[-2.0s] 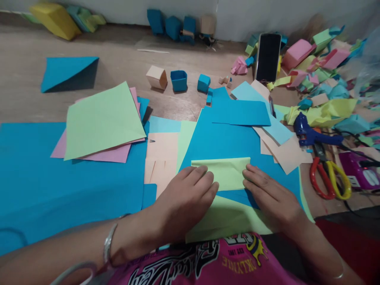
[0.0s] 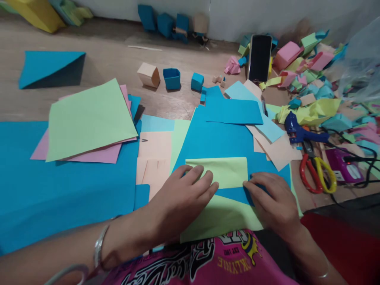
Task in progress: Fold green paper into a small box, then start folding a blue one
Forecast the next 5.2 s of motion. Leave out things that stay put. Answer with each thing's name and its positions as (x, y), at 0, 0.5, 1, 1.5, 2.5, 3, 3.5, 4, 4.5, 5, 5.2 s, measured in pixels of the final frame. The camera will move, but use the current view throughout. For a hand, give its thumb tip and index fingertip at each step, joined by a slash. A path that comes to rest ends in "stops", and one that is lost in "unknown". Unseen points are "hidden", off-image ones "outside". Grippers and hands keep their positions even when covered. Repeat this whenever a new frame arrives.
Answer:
left hand: (204, 193)/(215, 185) (203, 195)/(216, 185) (212, 206)/(217, 179) (215, 221)/(217, 179) (217, 225)/(217, 180) (218, 219)/(219, 170) (211, 217)/(206, 169) (211, 219)/(209, 171) (209, 217)/(209, 171) (209, 213)/(207, 166) (199, 194)/(203, 157)
right hand: (251, 191)/(244, 185) (252, 193)/(241, 187) (252, 193)/(239, 187) (244, 191)/(234, 184) (265, 173)/(258, 160) (236, 174)/(224, 156) (238, 174)/(226, 154) (252, 178)/(239, 156) (257, 203)/(241, 177) (238, 170)/(229, 153) (229, 167)/(223, 158)

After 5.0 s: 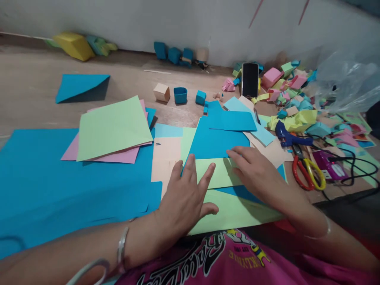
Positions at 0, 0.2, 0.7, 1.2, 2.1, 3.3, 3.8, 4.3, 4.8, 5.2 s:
light green square of paper: (219, 173) (222, 171) (227, 163) (213, 193) (217, 183) (208, 169) (220, 161) (210, 156) (217, 163) (219, 157)
left hand: (215, 208)/(212, 165) (206, 190)/(209, 157) (206, 161)/(197, 139) (209, 166)/(209, 172) (207, 158)/(201, 170) (219, 175)/(222, 153) (227, 180)/(225, 150) (199, 156)/(204, 152) (203, 161)/(209, 157) (205, 159)/(209, 155)
right hand: (240, 167)/(231, 154) (231, 167)/(226, 159) (238, 157)/(240, 159) (221, 168)/(221, 164) (223, 164)/(232, 171) (211, 189)/(212, 178) (216, 177)/(212, 178) (238, 153)/(237, 147) (239, 171)/(232, 162) (244, 162)/(241, 161)

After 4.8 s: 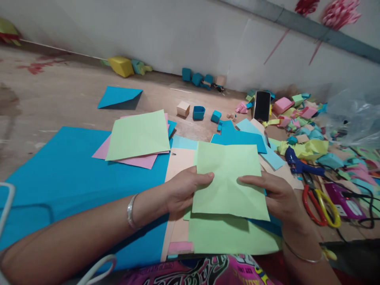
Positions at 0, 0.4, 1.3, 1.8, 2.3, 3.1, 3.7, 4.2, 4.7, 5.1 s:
light green square of paper: (229, 180) (232, 174) (235, 167) (235, 168) (235, 179) (234, 178) (228, 179) (223, 177) (223, 177) (225, 173)
left hand: (216, 176)/(221, 173) (220, 175)/(222, 171) (221, 178)/(219, 168) (211, 164)/(211, 157) (212, 169)/(217, 169) (212, 169)/(216, 169) (211, 168)/(215, 170) (208, 166)/(211, 168) (202, 169)/(206, 171) (204, 169)/(207, 170)
right hand: (250, 191)/(244, 181) (256, 182)/(253, 181) (252, 173)/(256, 183) (253, 172)/(256, 175) (257, 171)/(256, 170) (258, 169)/(255, 169) (251, 167)/(249, 173) (244, 168)/(244, 172) (243, 167)/(244, 173) (243, 164)/(244, 170)

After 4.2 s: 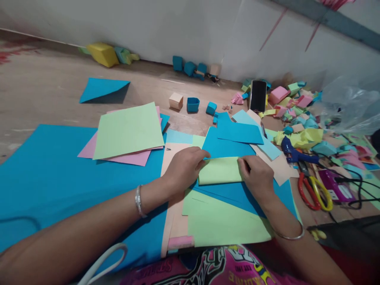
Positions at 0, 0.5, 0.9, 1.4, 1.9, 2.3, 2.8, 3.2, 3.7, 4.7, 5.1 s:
light green square of paper: (220, 170) (220, 171) (223, 167) (227, 166) (229, 169) (230, 169) (230, 166) (231, 167) (229, 169) stops
left hand: (205, 161)/(208, 162) (199, 164)/(203, 165) (201, 163)/(204, 164) (217, 164)/(211, 167) (226, 166)/(225, 164) (228, 175)/(236, 167) (227, 185)/(238, 166) (225, 187)/(237, 165) (226, 171)/(238, 167) (223, 173)/(237, 171) (225, 171)/(238, 171)
right hand: (241, 160)/(241, 164) (240, 159)/(241, 165) (240, 157)/(241, 163) (239, 157)/(241, 164) (239, 156)/(241, 164) (241, 156)/(241, 149) (238, 186)/(229, 177) (257, 193)/(252, 176) (251, 190)/(241, 177) (209, 194)/(198, 182) (257, 188)/(246, 175)

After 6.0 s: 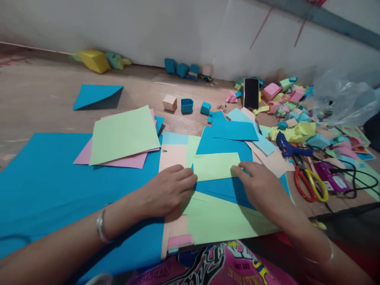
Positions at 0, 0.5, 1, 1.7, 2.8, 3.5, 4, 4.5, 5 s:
light green square of paper: (216, 166) (211, 173) (219, 174) (219, 166) stops
left hand: (193, 191)/(190, 195) (200, 191)/(201, 158) (189, 163)/(187, 159) (208, 223)/(220, 195) (208, 211)/(215, 192) (207, 216)/(216, 190) (211, 218)/(221, 189) (216, 222)/(218, 191) (213, 217)/(217, 191)
right hand: (245, 176)/(232, 167) (228, 164)/(220, 161) (239, 168)/(241, 167) (247, 183)/(235, 173) (233, 180)/(236, 186) (231, 179)/(236, 186) (231, 179)/(236, 186) (231, 179)/(236, 186) (243, 184)/(242, 185)

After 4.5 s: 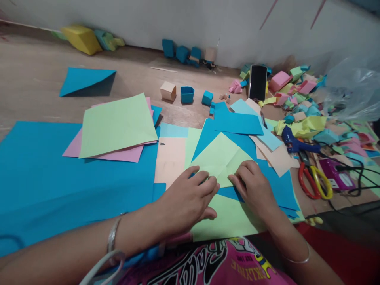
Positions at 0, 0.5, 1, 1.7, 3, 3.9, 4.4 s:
left hand: (216, 219)/(219, 188) (213, 214)/(218, 188) (214, 212)/(218, 189) (217, 221)/(228, 187) (216, 219)/(227, 186) (209, 210)/(205, 193) (206, 185)/(208, 162)
right hand: (232, 175)/(237, 182) (245, 180)/(244, 182) (247, 187)/(245, 180) (247, 190)/(238, 180) (250, 195)/(240, 188) (241, 198)/(230, 185) (246, 211)/(229, 198)

